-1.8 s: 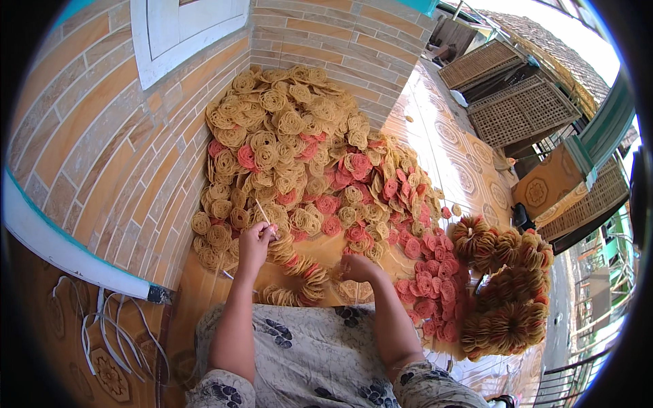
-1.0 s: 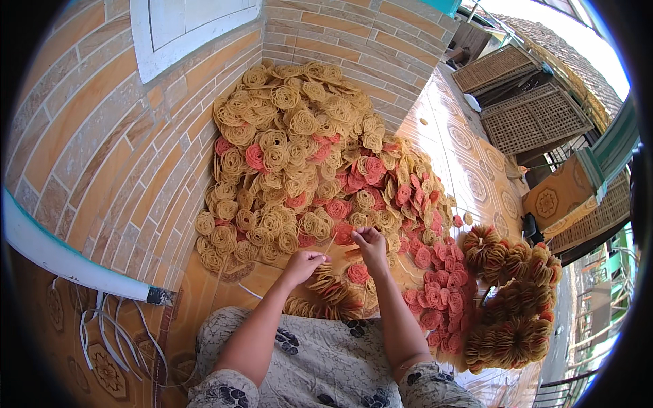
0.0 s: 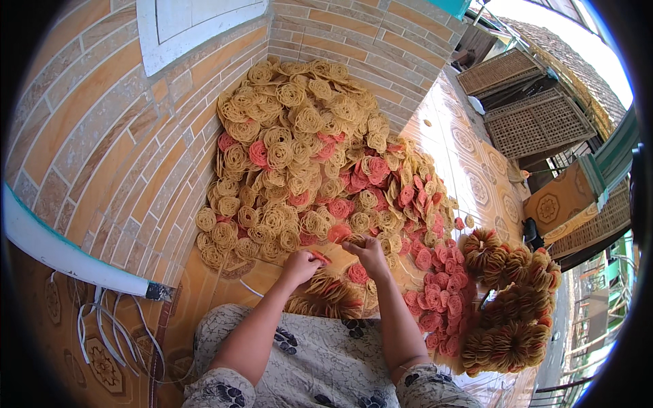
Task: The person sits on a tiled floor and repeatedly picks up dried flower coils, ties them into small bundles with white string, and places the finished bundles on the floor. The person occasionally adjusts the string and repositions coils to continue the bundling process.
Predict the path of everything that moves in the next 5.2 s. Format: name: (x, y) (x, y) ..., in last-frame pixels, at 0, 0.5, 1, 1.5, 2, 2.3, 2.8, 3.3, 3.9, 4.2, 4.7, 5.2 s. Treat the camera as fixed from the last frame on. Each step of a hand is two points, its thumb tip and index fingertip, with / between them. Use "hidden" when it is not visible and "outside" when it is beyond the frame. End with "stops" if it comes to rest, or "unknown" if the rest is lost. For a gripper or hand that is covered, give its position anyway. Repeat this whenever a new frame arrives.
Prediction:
white string of tan and red coils: (331, 292) (331, 292) (330, 292) (334, 293) (331, 297) (340, 278) (318, 293) (313, 290) (319, 284) (305, 285) (309, 288) (317, 294)
thin threading stick: (333, 250) hidden hidden hidden (389, 244) (423, 265) (352, 266) (332, 249) (333, 259) (322, 247) (325, 246) (334, 252)
red dried coil: (339, 235) (321, 252) (321, 253) hidden hidden hidden hidden hidden hidden hidden hidden hidden
left hand: (322, 261)/(321, 260) (323, 259)/(321, 254) (324, 260)/(322, 258) (245, 268)/(235, 264) (233, 263)/(228, 266) (228, 241)/(234, 243) (334, 265)/(333, 247) (323, 268)/(322, 261) (324, 266)/(325, 262) (313, 257)/(315, 259) (316, 260)/(314, 263) (325, 265)/(324, 271)
right hand: (344, 245)/(345, 242) (349, 242)/(345, 240) (334, 244)/(330, 230) (355, 238)/(355, 243) (387, 236)/(384, 242) (444, 254)/(436, 257) (367, 258)/(369, 260) (348, 227)/(343, 233) (347, 245)/(341, 247) (342, 210)/(330, 211) (344, 244)/(351, 237) (346, 239)/(349, 226)

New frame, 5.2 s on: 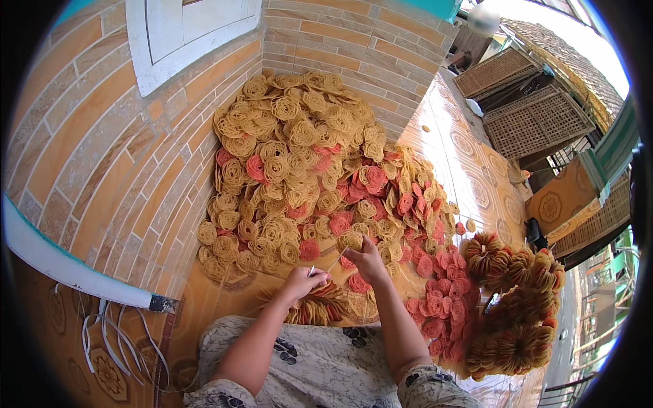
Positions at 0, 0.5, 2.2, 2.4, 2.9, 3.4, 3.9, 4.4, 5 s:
tan dried coil: (350, 243) (343, 243) (326, 267) (322, 263) hidden hidden hidden hidden hidden
tan dried coil: hidden hidden (344, 239) (325, 256) hidden hidden hidden hidden hidden
tan dried coil: hidden hidden hidden hidden hidden (357, 237) (337, 250) hidden hidden
right hand: (346, 250)/(349, 236) (347, 250)/(346, 236) (349, 248)/(354, 255) (353, 254)/(348, 248) (348, 241)/(348, 241) (366, 241)/(367, 239) (346, 254)/(344, 251) (355, 234)/(353, 241) (358, 253)/(363, 246)

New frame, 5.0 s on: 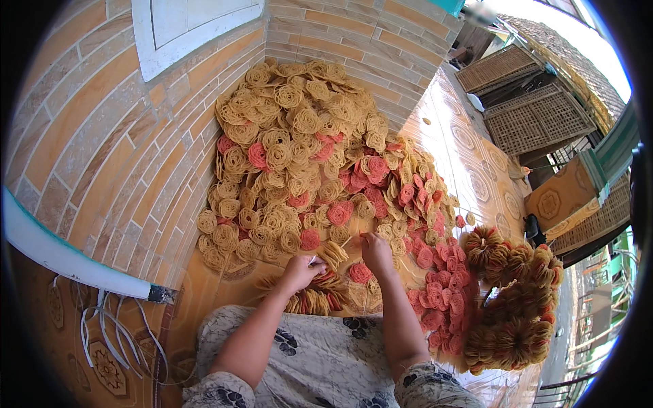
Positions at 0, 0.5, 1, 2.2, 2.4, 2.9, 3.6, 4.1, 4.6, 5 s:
white string of tan and red coils: (316, 294) (316, 293) (315, 293) (315, 293) (315, 293) (316, 292) (316, 292) (315, 292) (310, 293) (297, 274)
red dried coil: hidden hidden hidden (360, 231) (359, 233) (358, 238) (349, 229) (344, 236) (382, 245) (383, 259)
left hand: (327, 265)/(323, 265) (325, 264)/(323, 264) (324, 261)/(323, 261) (325, 262)/(325, 262) (323, 263)/(324, 262) (326, 264)/(325, 262) (326, 264)/(324, 263) (325, 261)/(324, 260) (239, 223)/(254, 237) (220, 226)/(228, 227)
right hand: (359, 243)/(364, 236) (359, 232)/(357, 228) (369, 233)/(368, 225) (364, 229)/(364, 229) (363, 230)/(363, 230) (360, 236)/(366, 233) (357, 230)/(349, 226) (358, 228)/(356, 215) (396, 236)/(401, 237) (396, 251)/(404, 253)

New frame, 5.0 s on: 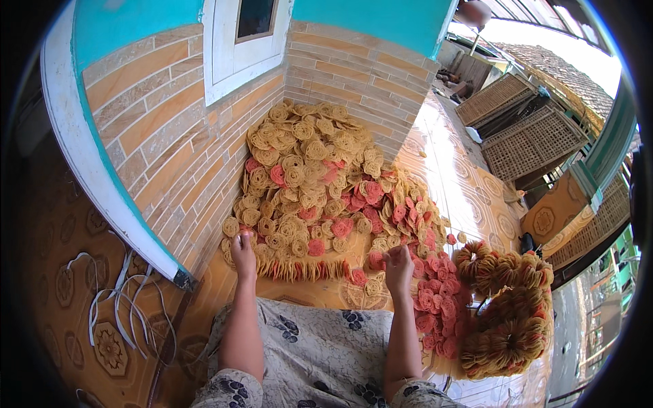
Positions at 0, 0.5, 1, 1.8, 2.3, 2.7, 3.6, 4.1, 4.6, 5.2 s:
white string of tan and red coils: (304, 269) (328, 275) (326, 275) (325, 266) (313, 272) (309, 278) (315, 280) (314, 280) (311, 281) (306, 281)
left hand: (244, 228)/(249, 231) (355, 283)/(344, 257) (225, 234)/(237, 237) (239, 251)/(247, 244) (248, 252)/(257, 246) (236, 254)/(242, 248) (238, 254)/(248, 248) (238, 257)/(246, 251) (235, 257)/(242, 251) (232, 256)/(237, 252)
right hand: (387, 254)/(394, 255) (386, 257)/(392, 260) (400, 260)/(397, 263) (399, 251)/(399, 251) (383, 228)/(389, 235) (392, 245)/(394, 251) (382, 269)/(383, 270) (375, 279)/(374, 276) (380, 279)/(381, 280) (411, 278)/(415, 278)

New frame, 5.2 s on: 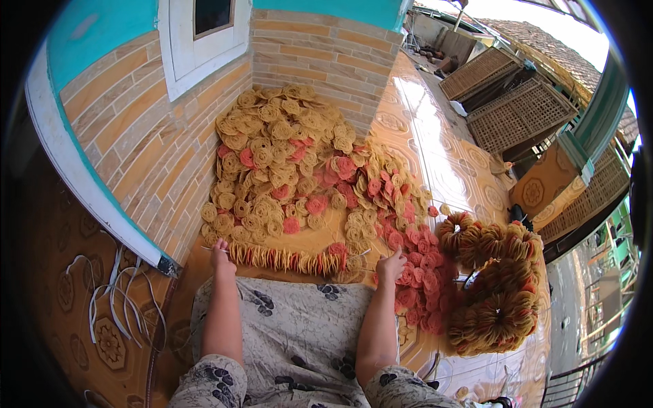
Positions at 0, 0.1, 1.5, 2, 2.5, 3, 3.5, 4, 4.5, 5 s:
white string of tan and red coils: (288, 260) (289, 261) (295, 259) (302, 269) (296, 265) (306, 253) (312, 254) (306, 249) (308, 248) (300, 267)
left hand: (215, 241)/(219, 238) (216, 240)/(220, 237) (292, 239)/(288, 237) (300, 251)/(299, 248) (309, 227)/(305, 229) (305, 232)/(302, 229) (295, 254)/(292, 256) (282, 235)/(282, 237) (280, 240)/(278, 242) (304, 244)/(299, 244)
right hand: (391, 252)/(396, 251) (383, 253)/(388, 253) (304, 244)/(304, 243) (306, 248)/(305, 249) (304, 246)/(304, 249) (316, 227)/(316, 232) (332, 243)/(330, 243) (330, 232)/(330, 236) (331, 239)/(332, 240) (310, 242)/(315, 239)

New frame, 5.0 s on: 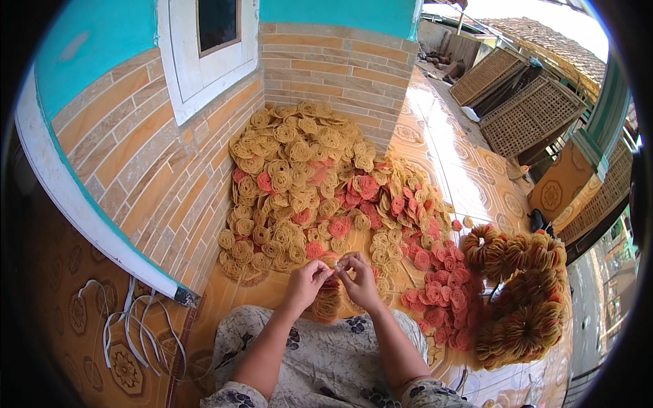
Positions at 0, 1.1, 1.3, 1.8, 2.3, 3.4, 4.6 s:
white string of tan and red coils: (326, 296) (318, 294) (318, 294) (325, 281) (323, 293) (318, 290) (314, 271)
left hand: (331, 272)/(325, 272) (313, 274)/(309, 272) (315, 269)/(311, 270) (308, 272)/(298, 276) (321, 272)/(315, 270) (316, 268)/(313, 269) (275, 250)/(310, 257)
right hand: (337, 270)/(341, 266) (323, 282)/(324, 277) (322, 273)/(322, 271) (345, 263)/(349, 271) (331, 269)/(337, 271) (325, 271)/(325, 271) (363, 253)/(334, 261)

